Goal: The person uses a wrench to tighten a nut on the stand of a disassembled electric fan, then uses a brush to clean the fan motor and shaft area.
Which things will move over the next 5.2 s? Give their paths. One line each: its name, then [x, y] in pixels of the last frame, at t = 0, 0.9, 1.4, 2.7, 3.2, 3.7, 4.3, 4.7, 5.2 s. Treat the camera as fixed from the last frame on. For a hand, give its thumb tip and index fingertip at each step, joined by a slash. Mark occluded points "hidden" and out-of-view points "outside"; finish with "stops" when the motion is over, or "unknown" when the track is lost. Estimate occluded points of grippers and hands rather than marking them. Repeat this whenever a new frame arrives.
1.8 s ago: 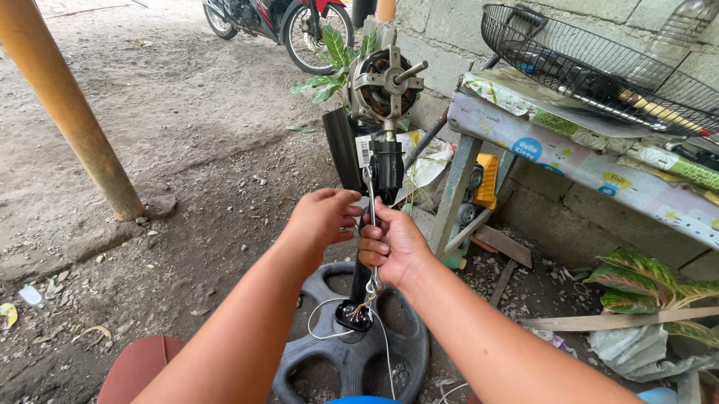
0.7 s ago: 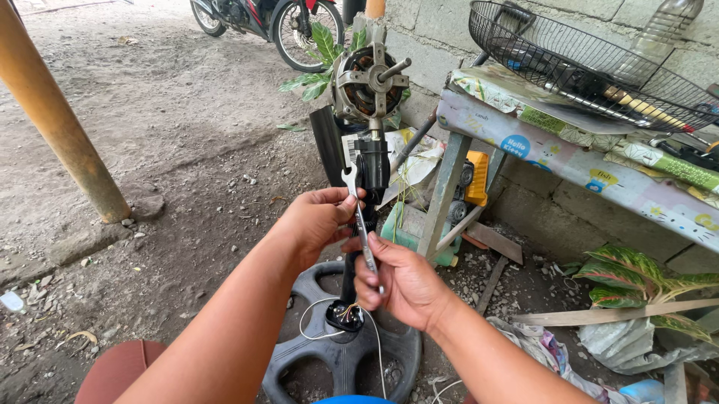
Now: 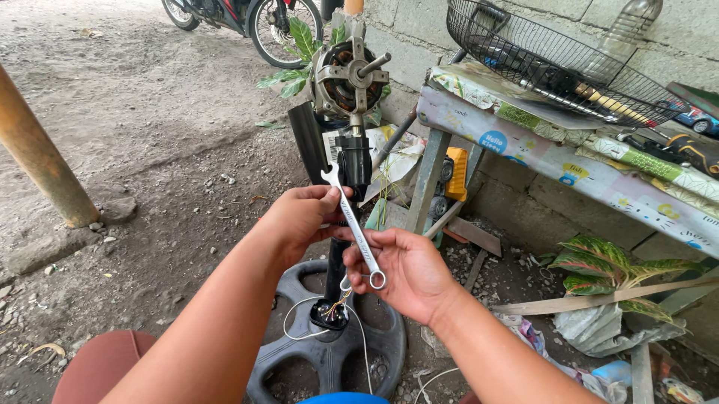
silver combination wrench: [355, 227] [356, 231] [361, 212] [340, 212] [348, 226] [355, 219] [344, 214] [342, 216] [334, 221]
left hand: [337, 190]/[350, 196] [311, 181]/[310, 188] [319, 192]/[326, 202] [309, 197]/[317, 209] [319, 175]/[324, 180] [327, 188]/[331, 192] [325, 188]/[333, 191] [320, 198]/[325, 200] [310, 202]/[319, 205]
right hand: [379, 235]/[342, 238] [344, 212]/[337, 230] [352, 211]/[345, 223] [337, 212]/[340, 227] [353, 236]/[342, 252] [350, 224]/[350, 236] [335, 246]/[352, 227] [333, 245]/[340, 234] [321, 240]/[329, 237]

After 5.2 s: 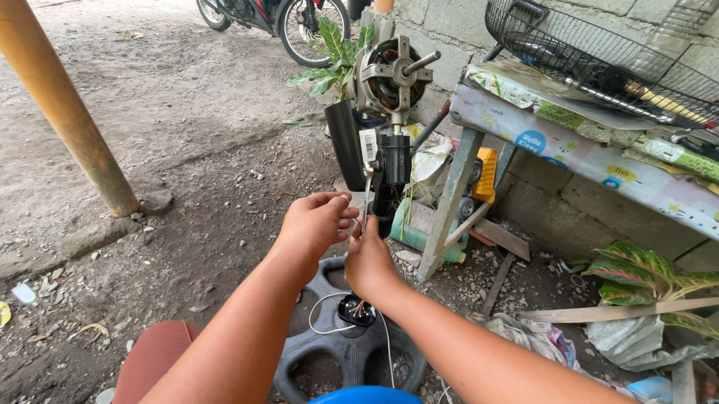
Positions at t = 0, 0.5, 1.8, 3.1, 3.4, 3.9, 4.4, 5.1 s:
silver combination wrench: [365, 217] [372, 214] [401, 219] [384, 214] [389, 213] [405, 188] [405, 187] [381, 211]
left hand: [344, 197]/[352, 200] [352, 193]/[358, 196] [352, 158]/[349, 161] [338, 178]/[334, 187] [343, 180]/[339, 188] stops
right hand: [351, 236]/[359, 233] [372, 247]/[371, 240] [395, 211]/[399, 220] [384, 215]/[383, 245] [386, 214]/[391, 238] [399, 193]/[409, 207] [404, 191]/[418, 212] [378, 225]/[383, 223]

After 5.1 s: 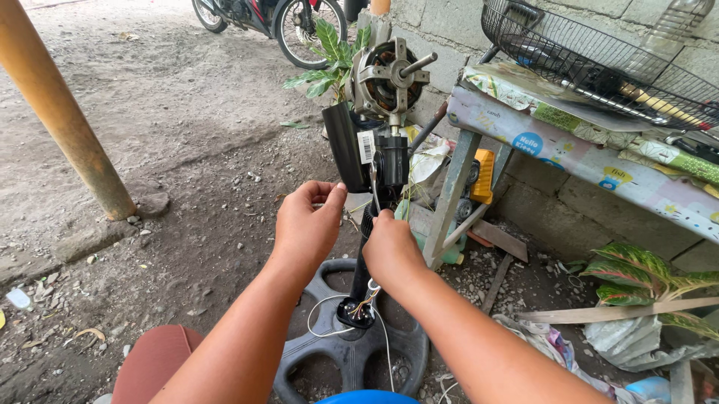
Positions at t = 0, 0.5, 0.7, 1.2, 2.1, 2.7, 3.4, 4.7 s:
silver combination wrench: [379, 213] [382, 223] [388, 214] [392, 191] [375, 242] [391, 190] [374, 205] [397, 219]
left hand: [341, 186]/[339, 196] [342, 187]/[338, 197] [343, 188]/[340, 196] [343, 189]/[340, 199] [340, 194]/[338, 203] [346, 174]/[337, 181] [363, 50]/[340, 85] [380, 178]/[379, 203]
right hand: [376, 228]/[380, 226] [374, 229]/[382, 239] [380, 220]/[387, 242] [398, 208]/[406, 224] [372, 243]/[379, 257] [390, 212]/[399, 212] [372, 227]/[378, 219] [382, 206]/[377, 217]

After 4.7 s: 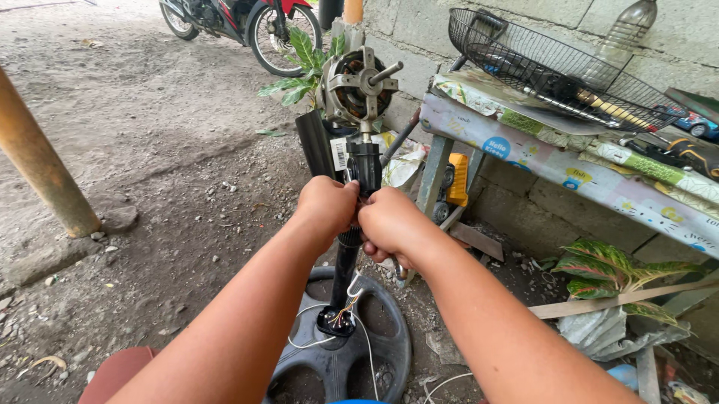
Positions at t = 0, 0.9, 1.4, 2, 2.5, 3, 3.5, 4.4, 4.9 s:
silver combination wrench: [373, 224] [350, 220] [362, 234] [375, 217] [373, 210] [377, 210] [374, 207] [353, 213] [360, 226]
left hand: [356, 184]/[355, 209] [339, 195]/[344, 213] [335, 203]/[340, 215] [334, 205]/[344, 217] [339, 204]/[348, 213] [340, 204]/[350, 214] [336, 209]/[346, 216] [328, 212]/[339, 220] [329, 213]/[340, 221]
right hand: [358, 212]/[354, 223] [346, 226]/[343, 248] [359, 240]/[357, 267] [373, 221]/[380, 238] [375, 217]/[375, 202] [381, 219]/[372, 198] [377, 212]/[369, 197] [352, 236]/[352, 218] [364, 251]/[364, 245]

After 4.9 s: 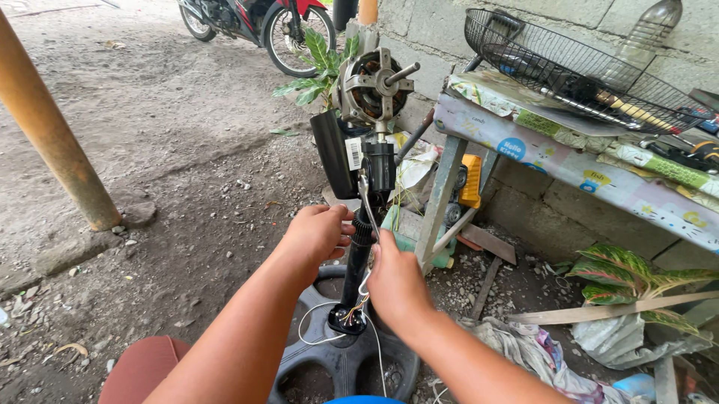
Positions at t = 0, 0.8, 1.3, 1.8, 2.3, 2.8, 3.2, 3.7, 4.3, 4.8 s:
silver combination wrench: [373, 224] [391, 177] [370, 205] [374, 224] [391, 205] [385, 173] [368, 210] [382, 223] [387, 164] [379, 205]
right hand: [376, 249]/[377, 243] [406, 175]/[392, 185] [377, 232]/[373, 212] [375, 242]/[380, 221] [395, 210]/[394, 201] [391, 172]/[382, 167] [370, 238]/[373, 218] [389, 249]/[389, 227] [400, 153]/[400, 170] [384, 221]/[380, 212]

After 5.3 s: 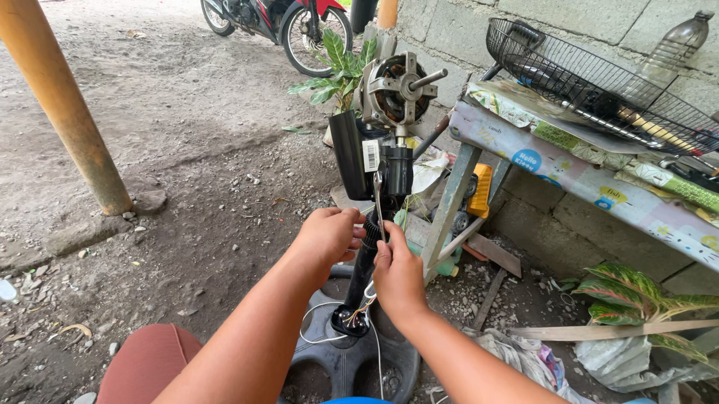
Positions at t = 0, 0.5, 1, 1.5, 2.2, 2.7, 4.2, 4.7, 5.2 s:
silver combination wrench: [381, 220] [404, 210] [403, 171] [383, 204] [390, 223] [408, 182] [378, 219] [385, 223] [389, 222]
right hand: [380, 242]/[381, 224] [409, 220]/[396, 194] [414, 170]/[413, 179] [388, 229]/[387, 213] [402, 237]/[399, 222] [421, 186]/[409, 179] [378, 225]/[373, 231] [397, 235]/[390, 246] [390, 226]/[389, 243]

